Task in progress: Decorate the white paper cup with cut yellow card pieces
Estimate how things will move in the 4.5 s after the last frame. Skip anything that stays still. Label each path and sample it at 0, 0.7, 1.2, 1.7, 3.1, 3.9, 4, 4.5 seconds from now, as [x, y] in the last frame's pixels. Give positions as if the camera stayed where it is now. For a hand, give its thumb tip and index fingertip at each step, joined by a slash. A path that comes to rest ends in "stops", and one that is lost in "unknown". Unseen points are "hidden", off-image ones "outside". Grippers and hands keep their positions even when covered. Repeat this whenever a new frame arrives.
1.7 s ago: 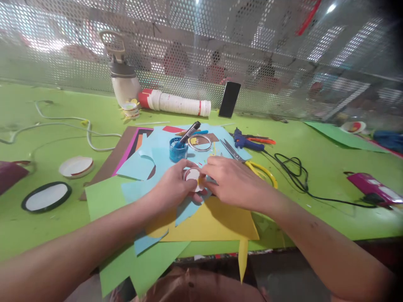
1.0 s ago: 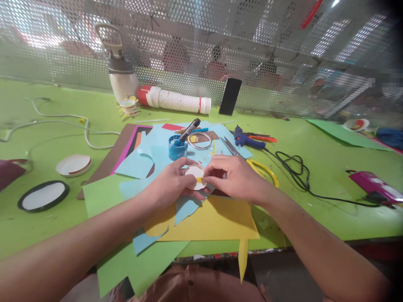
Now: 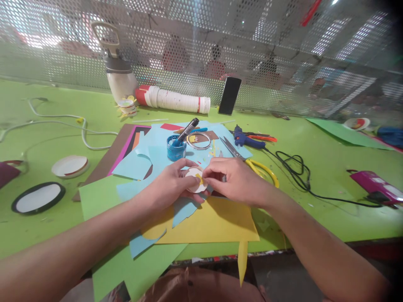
left hand: [204, 182]/[202, 169] [204, 185]/[201, 172] [203, 188]/[204, 174] [202, 190]/[205, 176] [199, 190]/[203, 178] [197, 180]/[197, 166] [198, 181]/[198, 167] [199, 188]/[200, 175]
right hand: [208, 179]/[205, 185] [204, 179]/[205, 184] [208, 181]/[213, 184] [206, 181]/[212, 180] [205, 180]/[207, 178] [202, 172]/[205, 176] [203, 173]/[205, 177] [202, 176]/[203, 181]

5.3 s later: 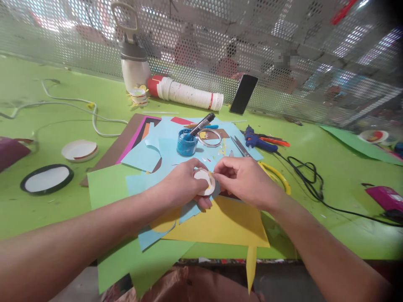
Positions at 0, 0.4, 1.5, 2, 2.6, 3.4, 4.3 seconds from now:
right hand: [214, 176]/[216, 182] [214, 177]/[217, 182] [218, 171]/[218, 174] [210, 176]/[214, 184] [215, 176]/[216, 187] [214, 178]/[215, 184] [212, 176]/[218, 186]

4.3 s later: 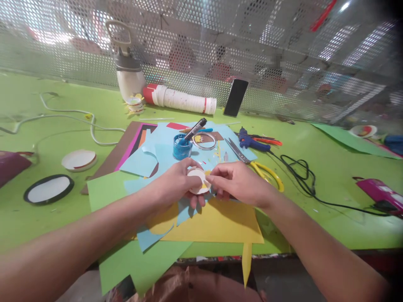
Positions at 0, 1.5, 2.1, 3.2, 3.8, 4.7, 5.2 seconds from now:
white paper cup base: [199, 181] [199, 165] [198, 165] [198, 169] [197, 172] [198, 173] [197, 175]
blue hot glue gun: [251, 142] [251, 142] [251, 142] [251, 137] [248, 160] [237, 170] [235, 173]
small yellow card piece: [207, 182] [211, 163] [208, 169] hidden [208, 173] stops
left hand: [204, 189]/[205, 173] [204, 172]/[201, 156] [204, 172]/[202, 156] [202, 176]/[204, 165] [198, 178]/[200, 168] [200, 181]/[199, 169] [198, 182]/[197, 169]
right hand: [207, 178]/[213, 187] [205, 168]/[208, 176] [260, 135]/[260, 141] [252, 142]/[252, 136] [250, 174]/[243, 173] [242, 180]/[232, 169] [241, 183]/[232, 176]

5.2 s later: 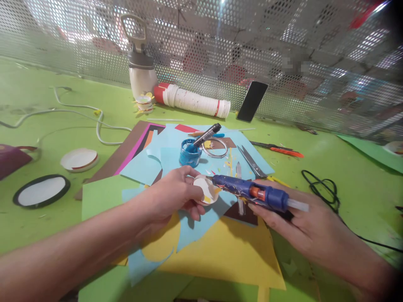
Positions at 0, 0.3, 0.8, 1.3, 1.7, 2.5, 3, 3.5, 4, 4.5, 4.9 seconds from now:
blue hot glue gun: [252, 192] [251, 191] [251, 192] [248, 193] [250, 193] [254, 193] [256, 190] [302, 148] [275, 151] [267, 152] [279, 143]
left hand: [206, 199]/[205, 182] [206, 200]/[206, 183] [205, 200]/[205, 183] [208, 200]/[206, 185] [207, 199]/[206, 184] [210, 198]/[208, 184] [209, 199]/[207, 185] [209, 198]/[207, 182] [211, 193]/[207, 174] stops
right hand: [259, 206]/[248, 195] [258, 206]/[248, 197] [257, 205]/[247, 198] [255, 206]/[244, 198] [255, 206]/[245, 198] [257, 207]/[247, 199] [260, 205]/[250, 197] [286, 159]/[288, 152] [268, 158]/[267, 150] [262, 155]/[262, 149] [272, 149]/[273, 142]

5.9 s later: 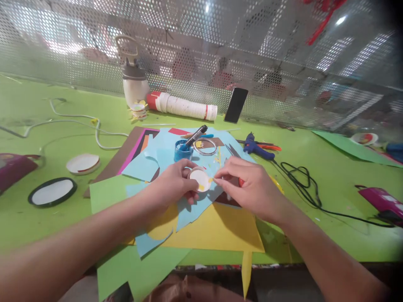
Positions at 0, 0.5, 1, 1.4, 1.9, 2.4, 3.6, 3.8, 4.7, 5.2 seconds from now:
white paper cup base: [200, 180] [203, 183] [203, 184] [204, 184] [205, 184] [207, 185] [206, 186] stops
small yellow card piece: [211, 180] [204, 189] [204, 189] [204, 190] [209, 187] [211, 183] [206, 188] stops
left hand: [202, 187]/[201, 171] [205, 192]/[208, 176] [206, 191]/[207, 175] [205, 191]/[207, 177] [203, 190]/[207, 176] [205, 191]/[209, 177] [210, 189]/[210, 176] stops
right hand: [218, 179]/[216, 183] [210, 189]/[211, 194] [210, 187]/[210, 194] [209, 189]/[209, 195] [216, 184]/[210, 189] [216, 186]/[211, 189] [214, 176]/[214, 181] [216, 171]/[219, 174] [221, 177]/[214, 172] [221, 178]/[216, 177]

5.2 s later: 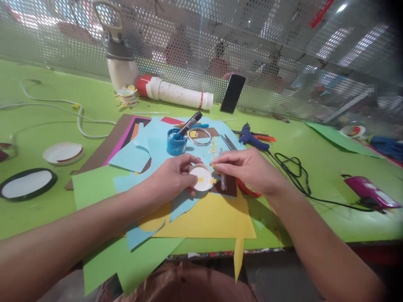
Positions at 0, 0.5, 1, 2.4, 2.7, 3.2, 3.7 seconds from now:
left hand: [203, 180]/[204, 167] [203, 180]/[204, 168] [204, 181]/[207, 172] [198, 186]/[206, 179] [199, 185]/[206, 176] [199, 183]/[206, 174] [198, 185]/[207, 177]
right hand: [215, 168]/[210, 167] [215, 170]/[213, 169] [214, 168]/[206, 159] [204, 172]/[199, 161] [217, 160]/[210, 155] [208, 173]/[211, 177] [210, 174]/[211, 178]

